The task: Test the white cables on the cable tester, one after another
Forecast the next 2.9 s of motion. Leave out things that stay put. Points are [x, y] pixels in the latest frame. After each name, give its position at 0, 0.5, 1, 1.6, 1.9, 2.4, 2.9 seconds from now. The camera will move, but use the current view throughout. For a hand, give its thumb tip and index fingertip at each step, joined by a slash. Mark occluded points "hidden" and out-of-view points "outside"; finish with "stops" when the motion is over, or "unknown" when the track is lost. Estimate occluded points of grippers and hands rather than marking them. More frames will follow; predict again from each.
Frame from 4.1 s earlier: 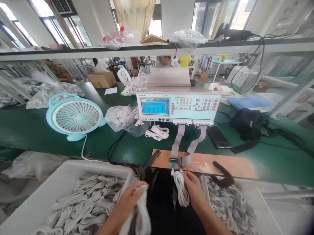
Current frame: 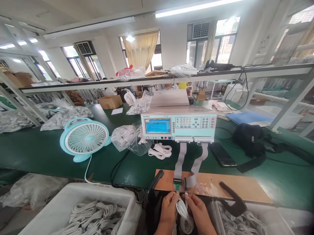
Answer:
coiled white cable: [174, 228] outside outside [190, 232] [185, 231] [185, 212] [188, 215]
left hand: [179, 191]/[179, 202] [181, 203]/[186, 214] unknown
right hand: [185, 195]/[184, 201] [220, 222]/[223, 227] outside [191, 230]/outside [189, 234]/[185, 234] [188, 196]/[188, 204] [187, 195]/[188, 203]

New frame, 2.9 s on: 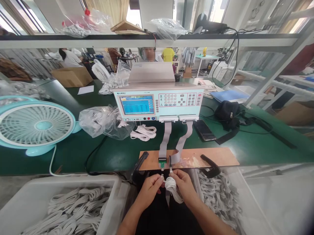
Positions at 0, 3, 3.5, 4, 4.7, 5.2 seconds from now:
coiled white cable: hidden hidden hidden [145, 210] [185, 212] [178, 205]
coiled white cable: hidden hidden hidden [125, 231] [173, 234] outside
left hand: [164, 178]/[166, 186] outside unknown

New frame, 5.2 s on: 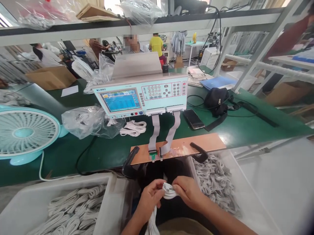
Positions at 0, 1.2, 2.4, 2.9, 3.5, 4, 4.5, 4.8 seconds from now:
coiled white cable: [169, 191] [160, 179] [161, 175] [158, 175] [158, 171] [159, 172] hidden hidden
coiled white cable: [152, 223] [149, 204] [148, 206] [156, 202] [157, 185] [157, 188] [167, 212] [175, 208]
left hand: [164, 189]/[166, 184] [160, 172]/[159, 174] [157, 167]/[158, 175] [154, 163]/[156, 172] [154, 162]/[157, 168] [154, 161]/[157, 166] [159, 169]/[166, 176] [167, 171]/[172, 174]
right hand: [175, 185]/[175, 189] [163, 168]/[163, 170] [160, 162]/[162, 166] [160, 163]/[161, 167] [159, 164]/[158, 166] [159, 164]/[160, 166] [197, 173]/[200, 176] [173, 193]/[174, 195]

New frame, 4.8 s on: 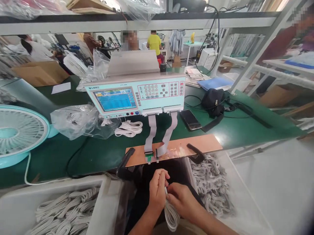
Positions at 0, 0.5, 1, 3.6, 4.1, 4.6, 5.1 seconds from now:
coiled white cable: [170, 212] [162, 187] [156, 179] hidden [154, 179] [155, 180] [182, 193]
coiled white cable: hidden hidden hidden hidden hidden [124, 199] [157, 201]
coiled white cable: hidden hidden hidden hidden hidden [112, 221] [149, 222]
left hand: [162, 173]/[167, 177] [160, 183]/[161, 182] [152, 170]/[153, 173] outside unknown
right hand: [169, 196]/[169, 198] [163, 170]/[162, 175] [157, 166]/[157, 171] unknown

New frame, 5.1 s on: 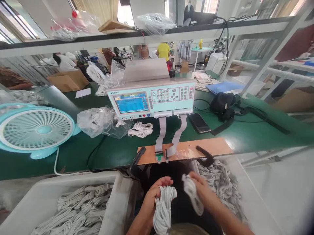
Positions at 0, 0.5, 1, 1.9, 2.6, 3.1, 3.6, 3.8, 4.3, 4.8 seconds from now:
coiled white cable: [167, 200] [176, 195] [169, 193] [169, 179] [166, 177] [164, 179] [164, 173] [164, 173] hidden hidden
coiled white cable: [160, 218] [177, 215] [154, 216] [156, 204] [164, 196] [161, 198] [161, 185] [161, 187] [170, 208] [186, 187]
left hand: [162, 195]/[168, 181] [172, 191]/[172, 186] [164, 185]/[166, 184] [163, 176]/[164, 173] [160, 166]/[161, 171] [159, 165]/[161, 171] [160, 163]/[161, 171] [160, 162]/[160, 171] [168, 171]/[171, 176] [180, 195]/[178, 187]
right hand: [190, 177]/[192, 184] [179, 191]/[177, 192] [172, 189]/[173, 190] [166, 165]/[168, 170] [166, 164]/[166, 169] [165, 165]/[164, 169] [164, 166]/[164, 168] [165, 165]/[165, 169] [200, 180]/[203, 182] [184, 182]/[180, 186]

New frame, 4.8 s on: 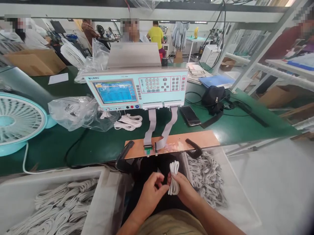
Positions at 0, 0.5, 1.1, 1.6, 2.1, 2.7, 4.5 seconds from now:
coiled white cable: [174, 178] [162, 181] [158, 183] [155, 182] [155, 171] [157, 172] hidden
left hand: [168, 186]/[166, 179] [157, 184]/[160, 187] [154, 182]/[158, 180] [152, 168]/[154, 168] [149, 167]/[149, 163] [148, 160]/[151, 166] unknown
right hand: [172, 174]/[169, 177] [163, 177]/[162, 173] [163, 183]/[157, 178] [159, 178]/[155, 179] [157, 159]/[157, 164] [155, 158]/[155, 162] unknown

